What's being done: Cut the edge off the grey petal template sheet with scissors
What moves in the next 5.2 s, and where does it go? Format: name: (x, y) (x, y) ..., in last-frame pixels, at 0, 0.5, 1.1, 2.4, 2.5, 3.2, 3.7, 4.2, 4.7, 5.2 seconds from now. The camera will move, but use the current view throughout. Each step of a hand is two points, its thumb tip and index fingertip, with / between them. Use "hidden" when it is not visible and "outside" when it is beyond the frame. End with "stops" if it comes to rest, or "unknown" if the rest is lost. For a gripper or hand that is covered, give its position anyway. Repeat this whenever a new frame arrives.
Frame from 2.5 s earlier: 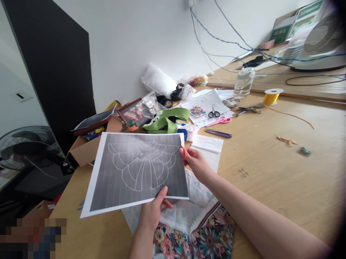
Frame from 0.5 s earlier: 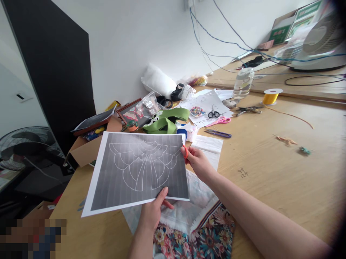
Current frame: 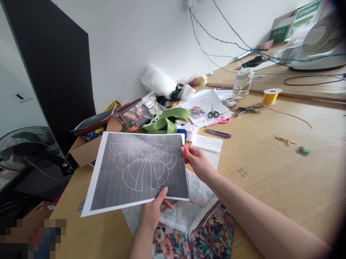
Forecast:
grey petal template sheet: (139, 170) (139, 168) (138, 166) (149, 174) (151, 176) (159, 170) (154, 165) (157, 168) (124, 158) (111, 160)
orange-handled scissors: (185, 153) (185, 152) (180, 153) (182, 153) (180, 156) (182, 153) (177, 159) (179, 157) (179, 155) (171, 176)
left hand: (168, 188)/(164, 184) (167, 187)/(164, 187) (158, 183)/(155, 180) (133, 190)/(137, 183) (135, 189)/(139, 184) (149, 193)/(150, 184) (146, 189)/(147, 181) (153, 193)/(151, 181) (128, 186)/(126, 178) (120, 186)/(117, 179)
right hand: (180, 147)/(187, 156) (181, 147)/(185, 157) (177, 153)/(179, 159) (183, 153)/(178, 154) (180, 156)/(176, 157) (180, 153)/(178, 155) (174, 162)/(173, 160) (175, 159)/(175, 159) (176, 157)/(175, 158) (166, 177)/(172, 184)

